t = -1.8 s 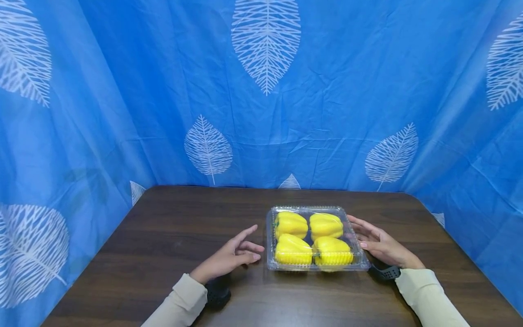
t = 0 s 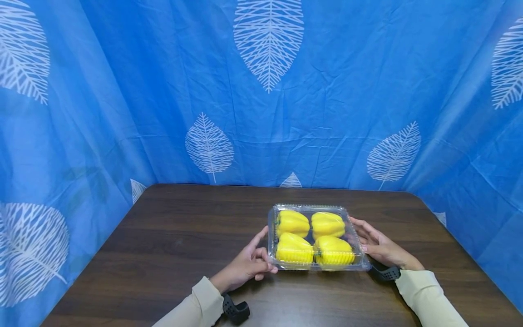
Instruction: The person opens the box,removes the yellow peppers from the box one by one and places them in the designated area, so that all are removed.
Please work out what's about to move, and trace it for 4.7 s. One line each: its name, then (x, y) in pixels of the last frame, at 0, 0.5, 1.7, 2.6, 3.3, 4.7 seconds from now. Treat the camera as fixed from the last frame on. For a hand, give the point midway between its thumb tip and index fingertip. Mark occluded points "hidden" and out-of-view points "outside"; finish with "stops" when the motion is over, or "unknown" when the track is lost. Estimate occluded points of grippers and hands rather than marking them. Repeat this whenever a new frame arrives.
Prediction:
clear plastic clamshell box: (316, 238) (316, 238) (318, 235) (314, 225) (314, 222) (315, 227)
left hand: (272, 247) (272, 243) (275, 221) (273, 200) (272, 191) (273, 199)

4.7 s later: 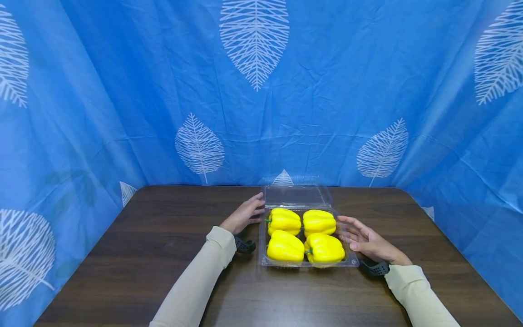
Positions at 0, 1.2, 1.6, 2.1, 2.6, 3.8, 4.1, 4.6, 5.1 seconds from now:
left hand: (264, 198) (271, 213) (278, 228) (280, 243) (279, 244) (281, 241) (281, 242) (281, 241) (280, 236)

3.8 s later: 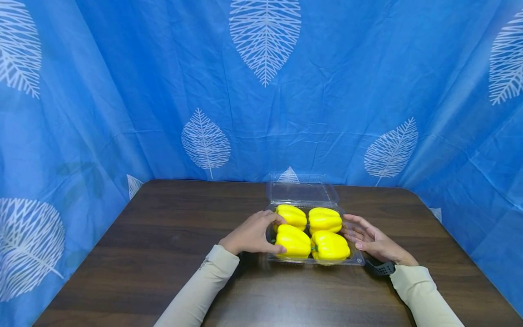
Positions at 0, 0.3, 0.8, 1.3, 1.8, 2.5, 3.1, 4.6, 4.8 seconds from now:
yellow bell pepper: (293, 242) (293, 242) (293, 241) (291, 239) (287, 232) (274, 213) (258, 203) (249, 210) (250, 211)
left hand: (287, 238) (287, 239) (287, 238) (286, 233) (283, 224) (266, 204) (249, 195) (241, 203) (242, 204)

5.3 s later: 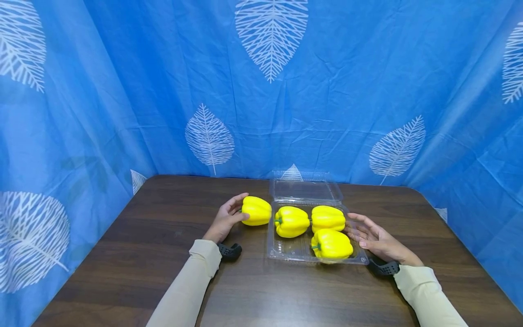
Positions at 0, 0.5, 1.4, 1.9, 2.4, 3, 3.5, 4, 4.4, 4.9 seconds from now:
left hand: (249, 204) (252, 207) (249, 202) (246, 199) (243, 194) (257, 195) (267, 199) (280, 206) (287, 212) (292, 216)

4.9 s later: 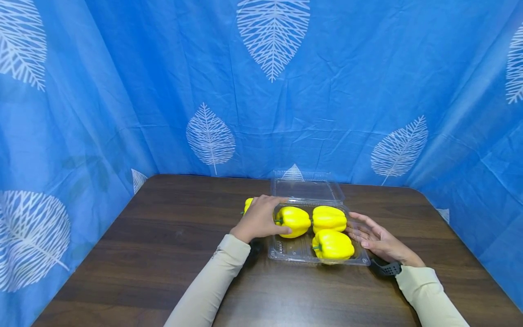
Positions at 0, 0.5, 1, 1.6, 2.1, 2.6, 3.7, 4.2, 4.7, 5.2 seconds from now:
yellow bell pepper: (293, 222) (293, 221) (293, 221) (293, 219) (293, 216) (292, 211) (272, 201) (259, 196) (245, 192) (230, 194)
left hand: (292, 216) (291, 220) (291, 219) (293, 216) (292, 211) (288, 205) (264, 195) (251, 190) (238, 185) (223, 189)

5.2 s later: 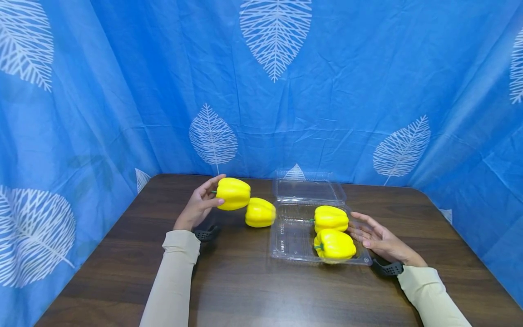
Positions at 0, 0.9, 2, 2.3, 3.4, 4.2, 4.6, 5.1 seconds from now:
yellow bell pepper: (233, 193) (226, 205) (228, 211) stops
left hand: (226, 189) (219, 200) (222, 206) (222, 206) (221, 196) (224, 177) (234, 173) (253, 177)

